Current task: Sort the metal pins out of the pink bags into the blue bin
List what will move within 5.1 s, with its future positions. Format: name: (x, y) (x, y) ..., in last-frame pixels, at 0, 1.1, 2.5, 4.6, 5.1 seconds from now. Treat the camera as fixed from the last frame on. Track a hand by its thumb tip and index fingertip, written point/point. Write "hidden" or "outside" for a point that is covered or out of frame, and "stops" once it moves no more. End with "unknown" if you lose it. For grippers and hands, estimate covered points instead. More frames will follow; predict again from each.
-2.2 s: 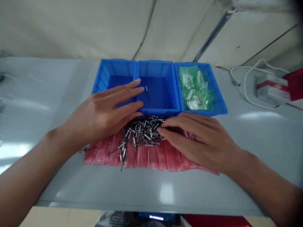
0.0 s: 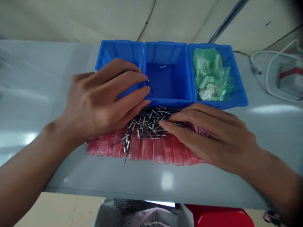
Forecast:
left hand: (140, 105)/(151, 91) (139, 100)/(148, 95) (135, 97)/(147, 89) (149, 117)/(155, 106) (151, 119)/(151, 106)
right hand: (173, 129)/(166, 125) (176, 125)/(167, 125) (169, 132)/(163, 134) unknown

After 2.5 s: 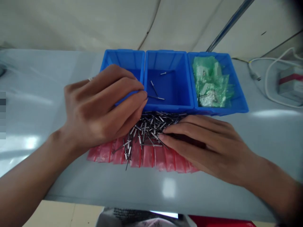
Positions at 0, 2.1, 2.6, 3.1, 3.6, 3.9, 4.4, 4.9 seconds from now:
metal rivet pin: hidden (170, 121) (171, 121) (156, 87) stops
metal rivet pin: hidden hidden hidden hidden hidden (187, 131) (181, 126) (168, 93)
left hand: (137, 104)/(148, 96) (150, 124)/(156, 114) (152, 126)/(153, 113) (146, 112)/(151, 99) (148, 116)/(153, 105) (155, 133)/(159, 123) (145, 125)/(152, 118) (151, 122)/(162, 96)

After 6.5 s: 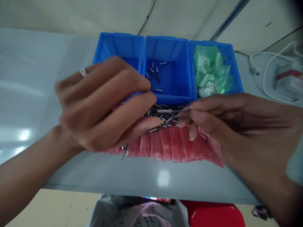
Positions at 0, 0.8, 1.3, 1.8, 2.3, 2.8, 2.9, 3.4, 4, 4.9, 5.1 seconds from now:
metal rivet pin: (169, 112) (155, 85) stops
metal rivet pin: hidden hidden (184, 117) (177, 121) (171, 115) (164, 113) (166, 110) (158, 77) stops
metal rivet pin: hidden hidden hidden hidden hidden hidden hidden hidden hidden (174, 109) (165, 109)
left hand: (143, 120)/(148, 101) (135, 105)/(143, 99) unknown
right hand: (192, 110)/(191, 105) (175, 126)/(164, 124) (193, 114)/(193, 113) (182, 116)/(182, 112) (190, 111)/(189, 104) (188, 117)/(196, 108) (191, 112)/(199, 99) (172, 125)/(160, 121) (173, 123)/(163, 121) (188, 113)/(193, 108) (181, 117)/(187, 111)

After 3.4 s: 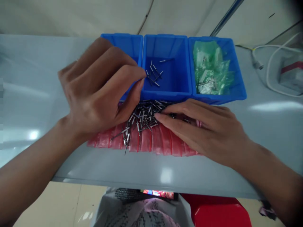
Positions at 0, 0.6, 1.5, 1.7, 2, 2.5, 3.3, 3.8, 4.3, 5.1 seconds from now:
metal rivet pin: hidden hidden (175, 106) (166, 107) (164, 108) (162, 87) stops
metal rivet pin: hidden hidden hidden hidden hidden hidden hidden (166, 86) (156, 81) (156, 81)
left hand: (136, 92)/(143, 78) (137, 95)/(145, 85) (153, 115)/(160, 101) (152, 109)/(155, 100) (153, 116)/(151, 103) (137, 89)/(142, 83) (148, 101)/(151, 94) (145, 95)/(151, 86) (144, 94)/(146, 86) (142, 101)/(156, 86)
right hand: (172, 122)/(160, 117) (174, 119)/(163, 118) (187, 108)/(190, 103) (179, 112)/(185, 106) (176, 109)/(182, 100) (180, 122)/(161, 117) (186, 105)/(173, 106) (187, 76)/(191, 80) unknown

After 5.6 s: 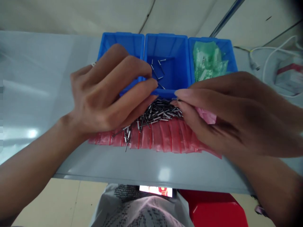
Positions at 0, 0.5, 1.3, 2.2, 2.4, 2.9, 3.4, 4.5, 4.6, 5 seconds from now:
metal rivet pin: hidden (173, 100) (161, 81) stops
metal rivet pin: hidden hidden hidden hidden hidden hidden (180, 98) (154, 84) stops
left hand: (146, 100)/(153, 84) (148, 104)/(153, 96) (141, 101)/(154, 87) (141, 102)/(147, 96) (141, 104)/(147, 97) (140, 105)/(150, 99) (140, 113)/(157, 100) (138, 87)/(144, 69) (138, 89)/(143, 71) (134, 95)/(143, 80)
right hand: (182, 106)/(167, 100) (195, 96)/(179, 96) (176, 108)/(162, 107) (163, 116)/(155, 116) (164, 115)/(160, 120) (166, 114)/(161, 120) (190, 102)/(190, 94) (171, 115)/(163, 114) (172, 114)/(163, 113) (176, 105)/(169, 105)

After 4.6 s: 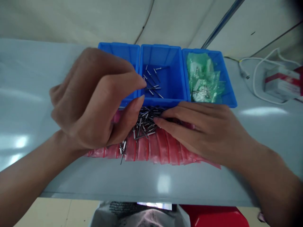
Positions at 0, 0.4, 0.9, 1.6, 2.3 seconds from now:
left hand: (133, 99)/(138, 82) (128, 104)/(137, 91) (138, 120)/(138, 111) (133, 107)/(146, 90) (127, 106)/(140, 98)
right hand: (168, 123)/(159, 122) (172, 115)/(164, 115) (178, 111)/(175, 110) (168, 121)/(156, 118) (160, 126)/(149, 124)

